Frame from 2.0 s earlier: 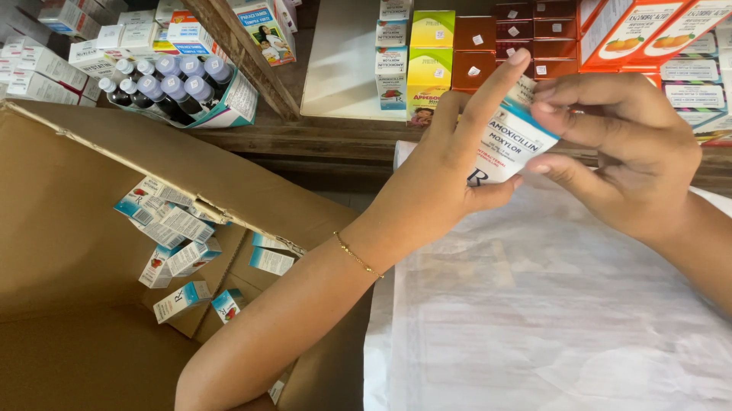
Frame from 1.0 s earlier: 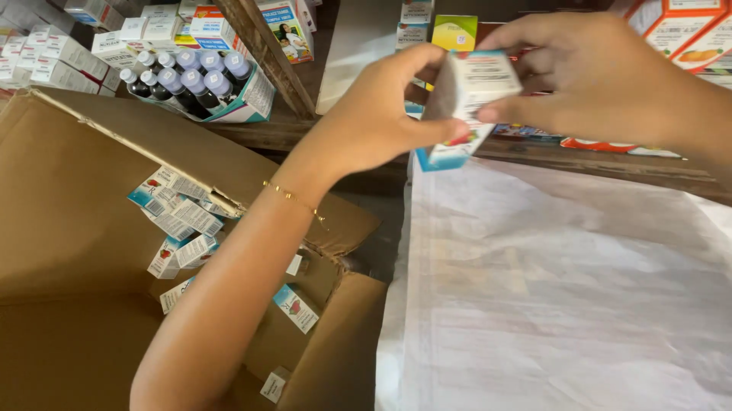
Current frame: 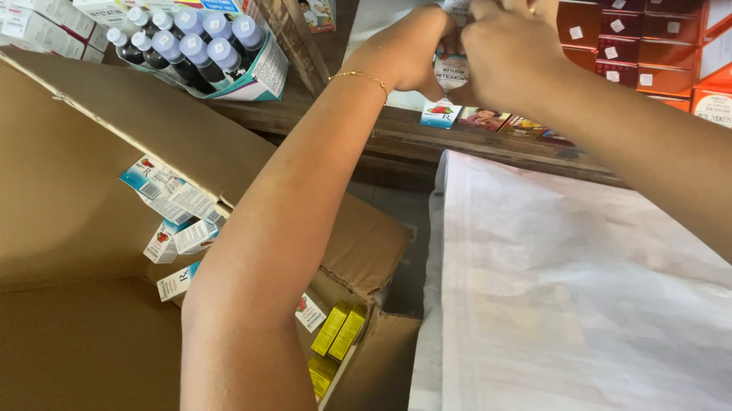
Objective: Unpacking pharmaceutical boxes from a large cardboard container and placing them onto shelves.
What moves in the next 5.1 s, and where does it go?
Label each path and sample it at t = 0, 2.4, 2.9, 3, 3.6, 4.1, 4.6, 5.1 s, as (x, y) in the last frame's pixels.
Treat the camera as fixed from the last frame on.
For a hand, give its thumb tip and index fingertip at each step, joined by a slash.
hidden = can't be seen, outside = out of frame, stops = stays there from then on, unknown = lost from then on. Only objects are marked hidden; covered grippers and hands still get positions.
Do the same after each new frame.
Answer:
white and blue amoxicillin carton: (447, 89) (429, 92) stops
white and blue amoxicillin carton: hidden (89, 239) (76, 249) (10, 263) (578, 159) (637, 201) (572, 236) (570, 225)
right hand: (458, 105)/(467, 64) (397, 393)/(325, 361) (392, 376)/(332, 367) (399, 377)/(341, 373) (537, 279)/(515, 176) (644, 278)/(638, 186) (630, 272)/(658, 200) (603, 268)/(627, 187)

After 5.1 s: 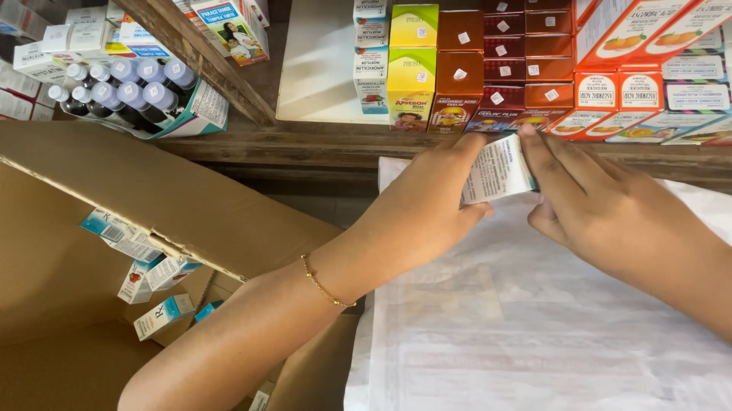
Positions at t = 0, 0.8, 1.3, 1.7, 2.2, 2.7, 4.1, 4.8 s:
white and blue amoxicillin carton: (494, 171) (480, 190) (542, 215) (552, 226) (552, 230) (539, 209) (538, 223) (549, 219)
dark medicine bottle with red-patterned cap: hidden hidden hidden hidden (540, 233) (547, 209) (631, 193) (618, 199)
left hand: (493, 211)/(489, 147) (473, 224)/(482, 162) (519, 254)/(543, 173) (510, 233)/(598, 237) (512, 250)/(539, 211) (507, 225)/(529, 198) (523, 254)/(547, 177) (543, 257)/(552, 184)
right hand: (539, 209)/(537, 130) (576, 212)/(538, 156) (614, 170)/(592, 137) (558, 144)/(558, 154) (597, 161)/(614, 155) (585, 236)/(627, 229) (704, 152)/(693, 138) (679, 166)/(678, 145)

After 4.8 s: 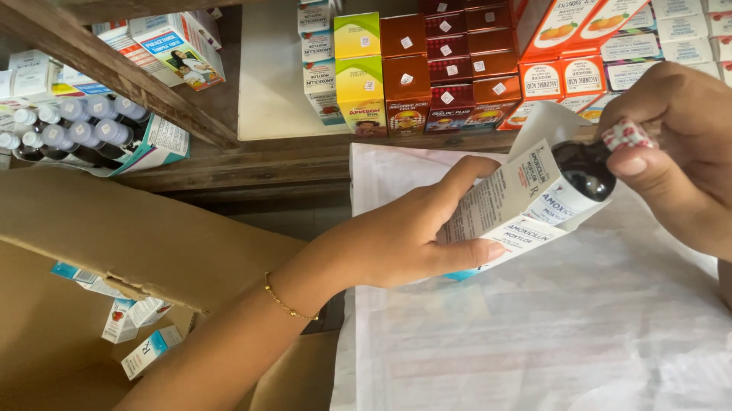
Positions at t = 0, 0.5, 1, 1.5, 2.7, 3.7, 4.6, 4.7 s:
white and blue amoxicillin carton: (503, 215) (508, 195) (503, 187) (512, 183) (502, 192) (507, 214) (472, 244) (470, 244)
dark medicine bottle with red-patterned cap: (568, 186) (541, 178) hidden hidden hidden hidden hidden hidden
left hand: (497, 256)/(503, 178) (506, 238)/(503, 142) (498, 219)/(516, 139) (499, 223)/(505, 99) (499, 232)/(523, 145) (503, 247)/(506, 127) (478, 257)/(458, 140) (473, 258)/(455, 152)
right hand: (620, 149)/(619, 126) (607, 199)/(615, 115) (569, 159)/(616, 114) (570, 171)/(577, 145) (548, 204)/(551, 178) (553, 200)/(511, 157) (509, 244)/(464, 188) (506, 240)/(457, 188)

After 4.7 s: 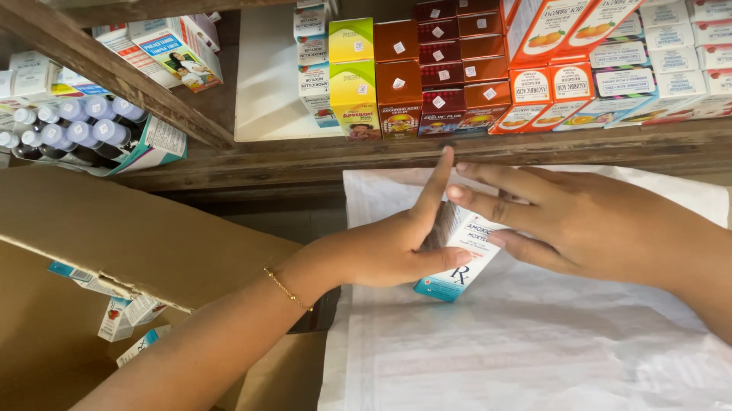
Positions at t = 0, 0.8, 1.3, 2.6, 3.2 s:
white and blue amoxicillin carton: (462, 249) (471, 159) (356, 121) (336, 115) (329, 98)
left hand: (465, 262)/(449, 160) (467, 182)/(445, 112) (353, 128)/(344, 49) (323, 124)/(317, 86) (325, 106)/(315, 66)
right hand: (497, 246)/(450, 194) (485, 165)/(477, 84) (387, 112)/(358, 44) (350, 124)/(335, 86) (336, 103)/(327, 69)

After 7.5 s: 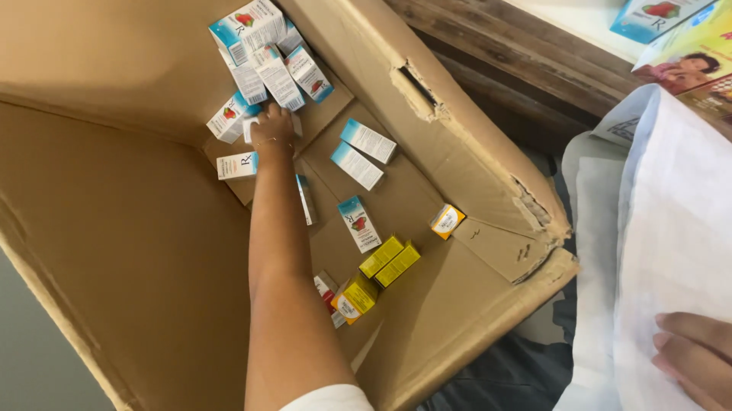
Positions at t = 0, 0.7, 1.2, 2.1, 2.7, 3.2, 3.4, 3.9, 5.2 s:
white and blue amoxicillin carton: (272, 128) (236, 49) outside outside outside outside outside outside outside
left hand: (289, 139)/(286, 115) (205, 101)/(241, 23) outside (727, 223)/outside outside outside outside outside outside

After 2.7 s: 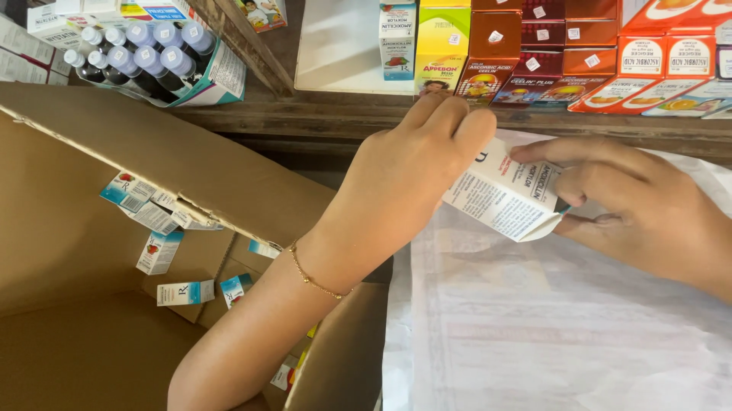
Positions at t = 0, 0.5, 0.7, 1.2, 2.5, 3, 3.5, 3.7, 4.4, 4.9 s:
white and blue amoxicillin carton: (503, 192) (533, 184) (533, 169) (511, 178) (511, 175) (507, 173) (508, 179) (502, 196) (502, 189) (500, 188)
dark medicine bottle with red-patterned cap: hidden hidden hidden hidden hidden (538, 168) (548, 158) (551, 154) (563, 142) (556, 149)
left hand: (450, 151)/(468, 128) (494, 232)/(487, 135) (517, 228)/(503, 135) (493, 221)/(487, 152) (471, 175)/(578, 138) (468, 187)/(558, 127) (471, 199)/(554, 127) (467, 223)/(559, 135) (480, 229)/(537, 95) (481, 223)/(547, 96)
right hand: (548, 226)/(577, 198) (589, 230)/(654, 222) (584, 255)/(640, 202) (569, 191)/(581, 144) (554, 216)/(578, 169) (564, 206)/(596, 201) (564, 204)/(559, 176) (552, 205)/(545, 175) (630, 114)/(616, 93) (597, 131)/(613, 110)

